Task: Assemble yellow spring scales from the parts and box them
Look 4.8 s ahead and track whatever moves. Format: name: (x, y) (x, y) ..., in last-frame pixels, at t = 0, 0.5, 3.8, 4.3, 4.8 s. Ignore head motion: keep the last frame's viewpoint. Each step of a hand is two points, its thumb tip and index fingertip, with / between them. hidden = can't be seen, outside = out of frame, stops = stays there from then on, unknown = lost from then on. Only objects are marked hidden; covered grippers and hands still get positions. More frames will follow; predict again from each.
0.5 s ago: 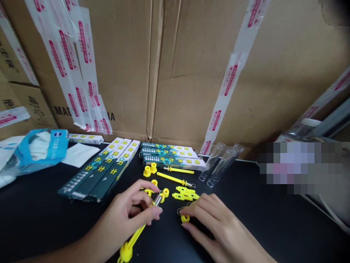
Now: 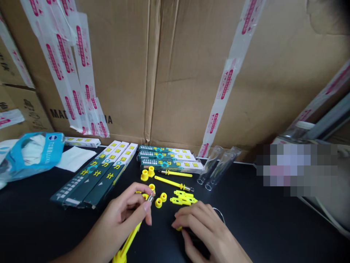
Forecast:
yellow plunger rod with spring and hook: (133, 233) (133, 237) (140, 226) (142, 226) (145, 229)
flat yellow connector piece: (180, 201) (181, 200) hidden hidden (165, 244)
small round yellow nut: (179, 227) (183, 219) stops
left hand: (151, 198)/(152, 197) (154, 200)/(150, 201) (149, 222)/(156, 225) (148, 223)/(155, 228) (148, 222)/(156, 232)
right hand: (189, 227)/(174, 230) (191, 204)/(184, 202) unknown

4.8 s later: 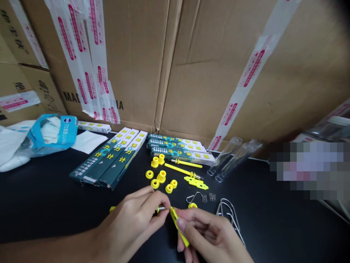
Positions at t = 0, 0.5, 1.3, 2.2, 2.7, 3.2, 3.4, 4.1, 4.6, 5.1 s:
yellow plunger rod with spring and hook: (156, 210) (158, 208) hidden (166, 206) (179, 213) (175, 212) (171, 220) (154, 241) (153, 240) (154, 245)
flat yellow connector piece: (179, 226) (179, 221) (179, 219) (208, 193) (224, 183) (213, 184) (207, 190) (179, 205) (177, 204) (180, 217)
small metal coil spring: (205, 198) (205, 198) (205, 198) hidden hidden hidden hidden hidden (205, 197) (197, 212)
left hand: (159, 204)/(167, 214) (161, 204)/(161, 216) (163, 204)/(153, 219) (166, 217)/(180, 203) (173, 236)/(181, 193) (173, 191)/(179, 197) (173, 194)/(176, 207) (182, 217)/(173, 226) (180, 209)/(173, 219) (179, 225)/(172, 233)
right hand: (174, 214)/(168, 228) (174, 218)/(186, 233) (177, 225)/(169, 221) (210, 191)/(208, 193) (230, 178)/(225, 173) (217, 177)/(211, 173) (210, 189)/(205, 186) (190, 212)/(192, 193) (204, 196)/(203, 196) (189, 220)/(198, 224)

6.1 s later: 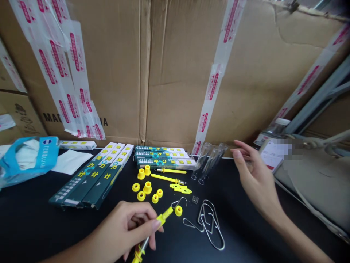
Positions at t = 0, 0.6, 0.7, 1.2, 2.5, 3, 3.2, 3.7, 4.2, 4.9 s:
yellow plunger rod with spring and hook: (138, 256) (138, 255) (138, 255) (139, 256) (164, 223) (164, 217) (165, 219) (167, 221) (170, 220) (176, 208)
flat yellow connector piece: (164, 216) (164, 217) (164, 217) (165, 219) (200, 185) (200, 189) (199, 189) (204, 192) (207, 198) (218, 187)
clear graduated plastic tube: (214, 162) (240, 148) (266, 146) (200, 191) (244, 180) (240, 176) (233, 176) (204, 189) (196, 202) (192, 199)
left hand: (164, 221)/(159, 235) (164, 222)/(159, 235) (164, 222)/(159, 235) (163, 227)/(160, 237) (161, 255)/(162, 239) (162, 230)/(168, 235) (163, 232)/(170, 236) (162, 234)/(162, 249) (160, 254)/(158, 217) (158, 220)/(156, 228)
right hand: (233, 152)/(232, 143) (227, 156)/(226, 156) (242, 153)/(242, 150) (187, 206)/(180, 197) (214, 185)/(211, 177) (215, 186)/(211, 177) (211, 186)/(205, 176) (189, 208)/(181, 199) (176, 220)/(171, 208) (177, 211)/(173, 201)

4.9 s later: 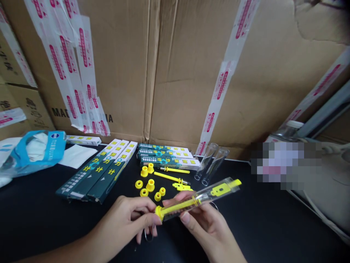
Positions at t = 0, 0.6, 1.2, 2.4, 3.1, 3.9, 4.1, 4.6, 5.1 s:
yellow plunger rod with spring and hook: (179, 207) (180, 212) (179, 213) (176, 217) (161, 245) (172, 211) (173, 216) (163, 229) (143, 189)
flat yellow connector piece: (224, 188) (225, 190) (228, 199) (213, 193) (186, 200) (225, 199) (222, 195) (210, 211) (165, 160)
clear graduated plastic tube: (200, 199) (197, 203) (198, 207) (187, 208) (184, 204) (236, 198) (209, 201) (189, 218) (157, 172)
left hand: (161, 217)/(158, 225) (160, 228)/(159, 236) (155, 220)/(152, 234) (156, 232)/(155, 232) outside/(165, 246) (155, 229)/(171, 210) (156, 226)/(169, 206) (168, 243)/(169, 236) (145, 186)/(149, 202)
right hand: (182, 210)/(177, 200) (173, 218)/(173, 206) (173, 220)/(174, 209) (166, 214)/(164, 215) (175, 209)/(166, 215) (218, 196)/(205, 195) (196, 203)/(184, 204) (167, 231)/(157, 224) (175, 206)/(166, 196)

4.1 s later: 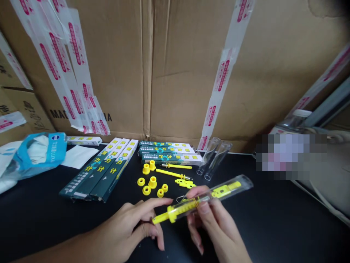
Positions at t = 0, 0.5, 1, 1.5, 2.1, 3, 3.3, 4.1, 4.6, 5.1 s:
yellow plunger rod with spring and hook: (176, 212) (167, 225) (145, 187) (139, 202) (141, 204) (140, 205) (140, 204) (144, 207) (142, 207) (139, 209)
flat yellow connector piece: (225, 190) (213, 206) (165, 158) (173, 176) (177, 184) (180, 193) (180, 194) (180, 197) stops
clear graduated plastic tube: (212, 197) (192, 213) (158, 169) (166, 183) (168, 189) (166, 199) (165, 199) (165, 201) (163, 203) (161, 204)
yellow flanged end cap: (152, 165) (152, 165) (152, 165) (151, 165) (168, 163) (202, 190) (200, 190) (199, 190) (197, 190) (195, 195)
left hand: (159, 222)/(172, 202) (172, 239)/(173, 232) (146, 184)/(152, 199) (151, 190)/(155, 208) (152, 190)/(157, 196) (157, 204)/(156, 201) (157, 204)/(159, 199) (154, 199)/(141, 206) (152, 197)/(144, 205) (147, 194)/(138, 205)
right hand: (198, 200)/(187, 200) (169, 228)/(160, 221) (177, 203)/(168, 193) (153, 167)/(150, 162) (170, 165)/(166, 161) (199, 196)/(199, 189) (201, 196)/(197, 188) (203, 195)/(202, 190) (200, 197)/(198, 194) (201, 203)/(195, 198)

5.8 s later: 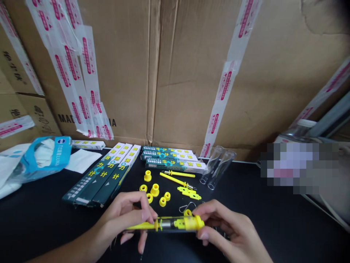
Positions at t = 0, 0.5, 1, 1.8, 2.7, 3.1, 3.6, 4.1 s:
yellow plunger rod with spring and hook: (143, 226) (143, 221) (144, 214) (151, 214) (151, 214) stops
flat yellow connector piece: (183, 224) (182, 217) (179, 205) (179, 208) (179, 210) (180, 214) (180, 216) (179, 212)
clear graduated plastic tube: (165, 224) (164, 219) (163, 210) (164, 212) (165, 213) (165, 216) (165, 217) (165, 214)
yellow flanged end cap: (193, 223) (193, 216) (190, 203) (190, 207) (189, 208) (191, 213) (190, 215) (189, 211)
small round yellow nut: (188, 213) (188, 213) (188, 213) (201, 206) (200, 207) (200, 211) (199, 214) (199, 209)
left hand: (154, 209)/(145, 222) (154, 205)/(145, 216) (155, 198)/(144, 208) (160, 204)/(145, 205) (162, 204)/(145, 207) (162, 209)/(145, 209) (162, 211)/(146, 210) (163, 207)/(145, 209)
right hand: (195, 225)/(194, 218) (193, 228)/(197, 204) (188, 217)/(189, 212) (202, 210)/(196, 203) (202, 210)/(195, 204) (205, 212)/(199, 211) (203, 212)/(199, 219) (207, 216)/(199, 209)

